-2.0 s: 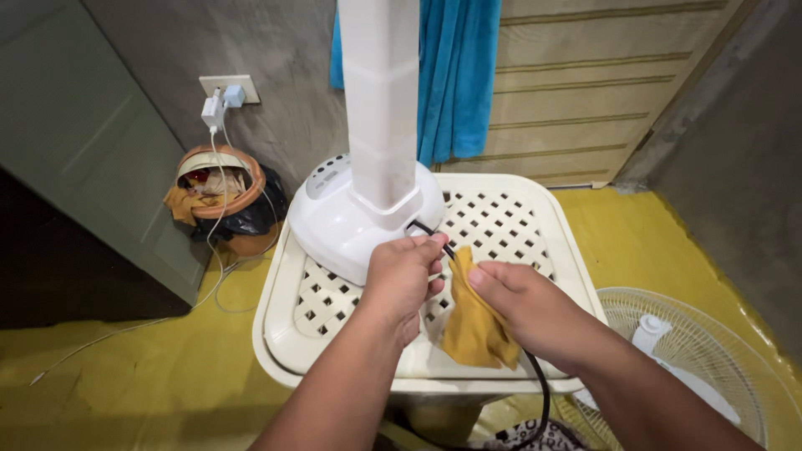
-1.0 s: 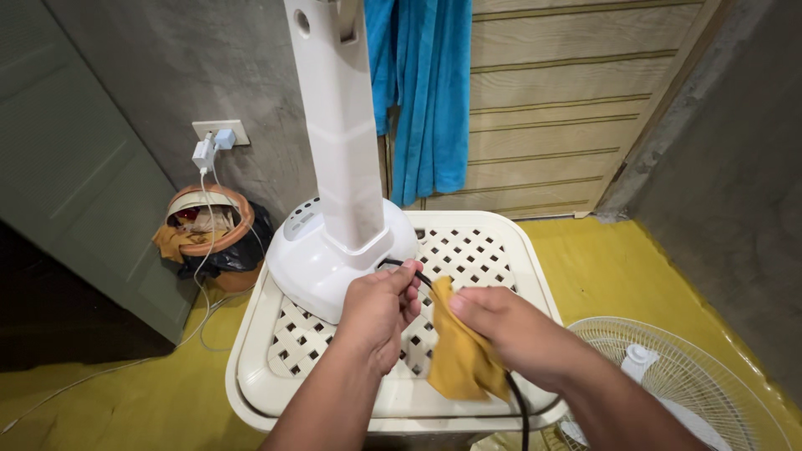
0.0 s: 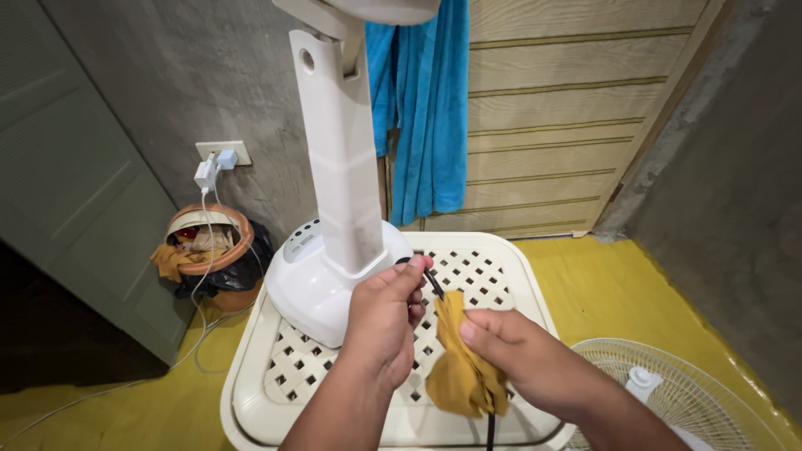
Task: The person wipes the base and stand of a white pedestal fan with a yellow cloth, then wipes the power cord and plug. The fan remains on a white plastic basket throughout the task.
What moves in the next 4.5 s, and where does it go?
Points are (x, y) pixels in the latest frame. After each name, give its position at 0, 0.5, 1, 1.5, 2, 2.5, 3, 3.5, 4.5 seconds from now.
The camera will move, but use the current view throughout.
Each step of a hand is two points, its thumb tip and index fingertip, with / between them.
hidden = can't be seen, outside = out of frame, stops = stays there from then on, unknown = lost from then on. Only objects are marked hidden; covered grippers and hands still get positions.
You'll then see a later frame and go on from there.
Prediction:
yellow cloth: (461, 367) (479, 323) (462, 348) (449, 330) (461, 357) (474, 356) (447, 350) (450, 344) (452, 335)
black power cord with plug: (435, 286) (475, 251) (446, 265) (427, 261) (448, 273) (455, 267) (413, 239) (428, 243) (439, 229)
left hand: (418, 259)/(429, 270) (440, 279)/(447, 283) (426, 257)/(442, 253) (444, 265)/(450, 279) (440, 247)/(442, 258) (440, 247)/(442, 268) (425, 252)/(446, 254) (445, 259)/(459, 269) (456, 258)/(472, 260)
right hand: (467, 325)/(452, 355) (507, 276)/(474, 280) (478, 296)/(446, 305) (461, 284)/(439, 294) (472, 306)/(450, 334) (488, 302)/(462, 319) (457, 297)/(433, 320) (463, 290)/(437, 308) (463, 296)/(450, 318)

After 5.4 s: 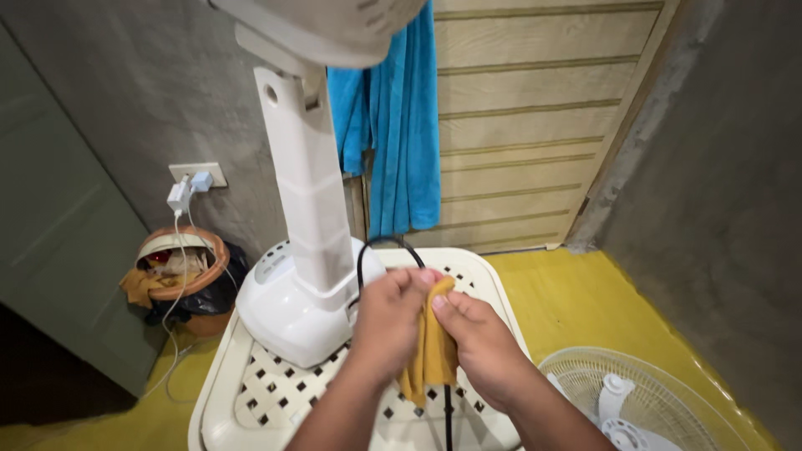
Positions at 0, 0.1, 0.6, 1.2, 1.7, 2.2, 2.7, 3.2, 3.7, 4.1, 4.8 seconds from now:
yellow cloth: (430, 347) (424, 345) (444, 334) (414, 394) (420, 380) (428, 394) (439, 338) (460, 282) (435, 298) (463, 296) (428, 307)
black power cord with plug: (411, 252) (400, 243) (428, 277) (409, 309) (413, 266) (423, 302) (421, 251) (459, 226) (457, 220) (456, 239) (458, 229)
left hand: (428, 272)/(443, 282) (418, 261)/(432, 271) (413, 264)/(425, 270) (411, 268)/(422, 272) (429, 284)/(427, 301) (424, 268)/(424, 282) (437, 279)/(443, 282) (479, 376)/(477, 392) (434, 321)/(429, 337) (401, 316)/(396, 317) (417, 327)/(412, 330)
right hand: (442, 300)/(417, 306) (433, 302)/(412, 317) (451, 290)/(433, 309) (418, 356)/(423, 377) (428, 331)/(424, 355) (435, 351)/(438, 377) (453, 289)/(432, 304) (500, 245)/(464, 251) (462, 289)/(433, 288) (498, 265)/(467, 271) (445, 300)/(424, 306)

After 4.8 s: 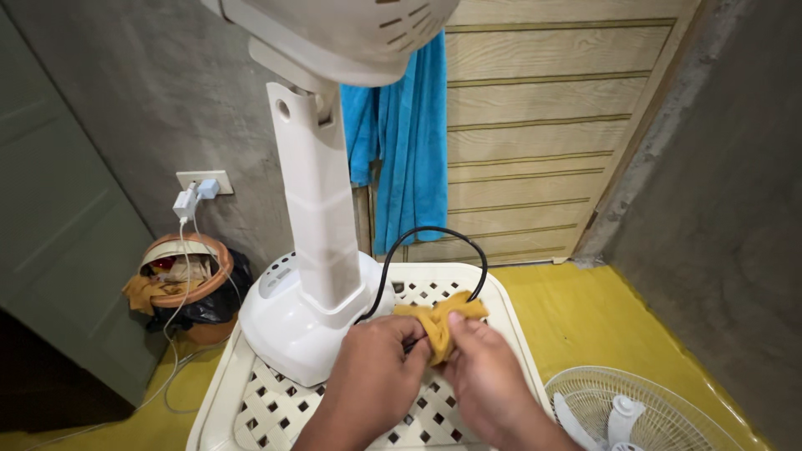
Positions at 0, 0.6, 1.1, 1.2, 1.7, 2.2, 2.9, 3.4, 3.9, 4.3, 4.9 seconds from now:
yellow cloth: (440, 321) (451, 324) (468, 313) (450, 316) (488, 300) (445, 321) (439, 328) (490, 308) (467, 298) (522, 291) (470, 306)
black power cord with plug: (471, 243) (482, 247) (483, 244) (486, 235) (502, 258) (503, 253) (502, 248) (493, 266) (441, 319) (464, 311) (432, 321)
left hand: (429, 343)/(425, 345) (434, 349)/(428, 348) (445, 358)/(441, 357) (437, 351)/(432, 350) (415, 335)/(418, 339) (431, 337)/(424, 344) (424, 348)/(418, 350) (421, 343)/(416, 341) (420, 353)/(418, 342) (410, 333)/(404, 348) (403, 339)/(400, 342)
right hand: (457, 314)/(435, 320) (474, 313)/(447, 312) (505, 298)/(470, 296) (479, 311)/(451, 308) (521, 282)/(495, 280) (459, 315)/(431, 322) (457, 323)/(430, 321) (530, 293)/(506, 288) (503, 287)/(479, 288) (558, 278)/(536, 273) (510, 288)/(483, 284)

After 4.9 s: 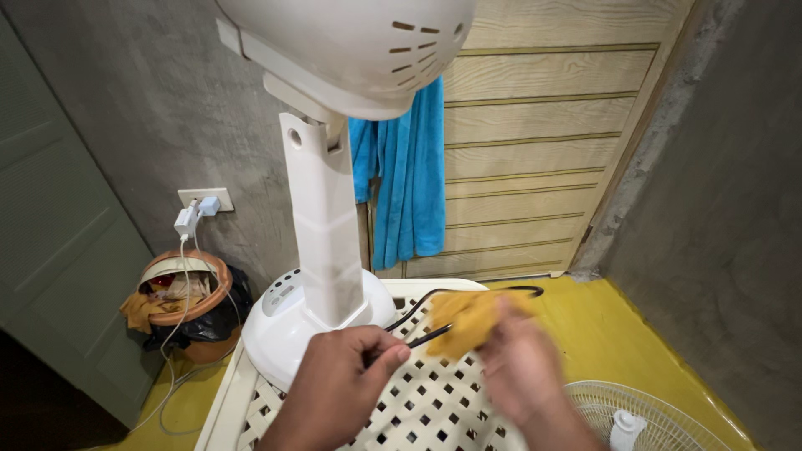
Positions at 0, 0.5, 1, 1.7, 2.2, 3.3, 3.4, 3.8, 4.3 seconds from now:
yellow cloth: (469, 319) (443, 341) (517, 302) (522, 324) (482, 346) (499, 334) (498, 334) (509, 327) (535, 316)
black power cord with plug: (431, 335) (521, 296) (460, 331) (484, 286) (497, 294) (483, 293) (480, 290) (482, 303) (494, 311)
left hand: (403, 352)/(399, 356) (430, 361)/(423, 367) (418, 354)/(412, 357) (383, 324)/(382, 319) (389, 321)/(386, 311) (382, 311)/(386, 291) (383, 311)/(383, 296) (398, 330)/(401, 320) (400, 360)/(413, 377)
right hand: (508, 301)/(481, 297) (471, 334)/(448, 330) (553, 295)/(531, 284) (578, 306)/(535, 291) (567, 315)/(480, 309) (567, 302)/(496, 297) (565, 304)/(497, 297) (555, 306)/(511, 295) (582, 296)/(542, 286)

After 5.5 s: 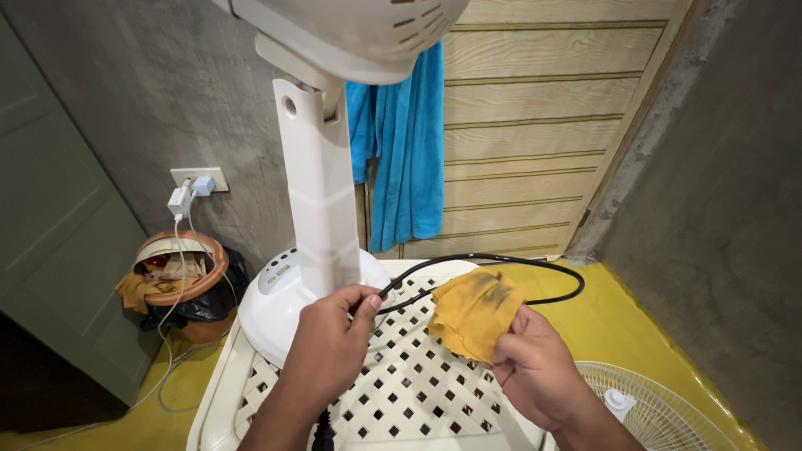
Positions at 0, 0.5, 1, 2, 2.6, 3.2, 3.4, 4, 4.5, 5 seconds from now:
yellow cloth: (475, 313) (474, 310) (466, 313) (434, 323) (466, 303) (523, 295) (527, 298) (524, 300) (450, 319) (523, 307)
black power cord with plug: (520, 261) (518, 251) (522, 258) (532, 273) (560, 309) (461, 301) (464, 299) (461, 293) (411, 322) (451, 316)
left hand: (376, 299)/(379, 300) (377, 290)/(375, 299) (381, 290)/(378, 301) (401, 302)/(399, 297) (404, 315)/(402, 312) (376, 329)/(379, 320) (373, 324)/(374, 313) (379, 316)/(380, 302) (384, 339)/(385, 326) (391, 333)/(390, 331)
right hand: (495, 350)/(471, 305) (484, 350)/(461, 303) (473, 351)/(457, 309) (430, 345)/(417, 333) (497, 296)/(483, 282) (556, 288)/(535, 276) (555, 289)/(535, 274) (540, 291)/(530, 281) (470, 308)/(456, 294) (535, 295)/(517, 282)

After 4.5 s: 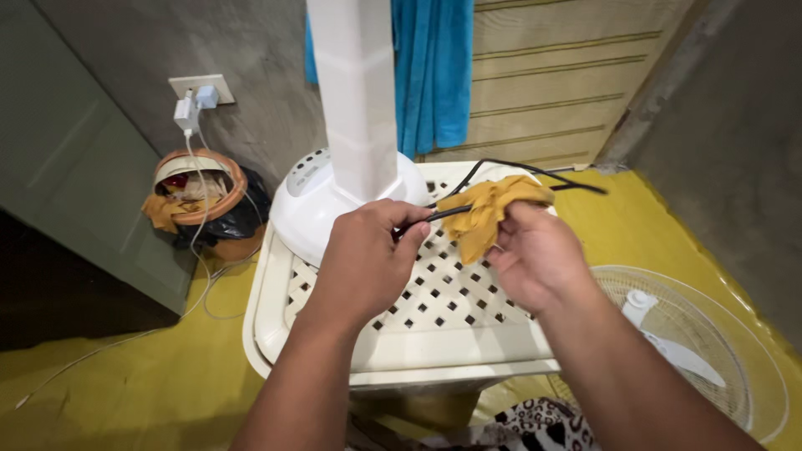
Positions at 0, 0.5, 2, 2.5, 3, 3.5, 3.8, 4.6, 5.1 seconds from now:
yellow cloth: (489, 210) (567, 197) (498, 220) (564, 193) (519, 195) (488, 211) (544, 198) (505, 203) (591, 184)
black power cord with plug: (449, 212) (491, 206) (562, 170) (500, 220) (471, 213) (562, 192) (488, 213) (472, 207) (494, 144)
left hand: (424, 225)/(424, 213) (431, 220)/(428, 220) (461, 242)/(455, 240) (444, 246)/(440, 248) (437, 248)/(436, 226) (453, 235)/(453, 218) (446, 239)/(446, 225) (433, 233)/(432, 220) (348, 193)/(349, 175)
right hand: (511, 198)/(495, 184) (581, 183)/(562, 170) (508, 221)/(488, 212) (582, 183)/(570, 172) (524, 199)/(512, 190) (484, 219)/(475, 208) (553, 200)/(544, 193) (510, 201)/(498, 194) (613, 177)/(580, 160)

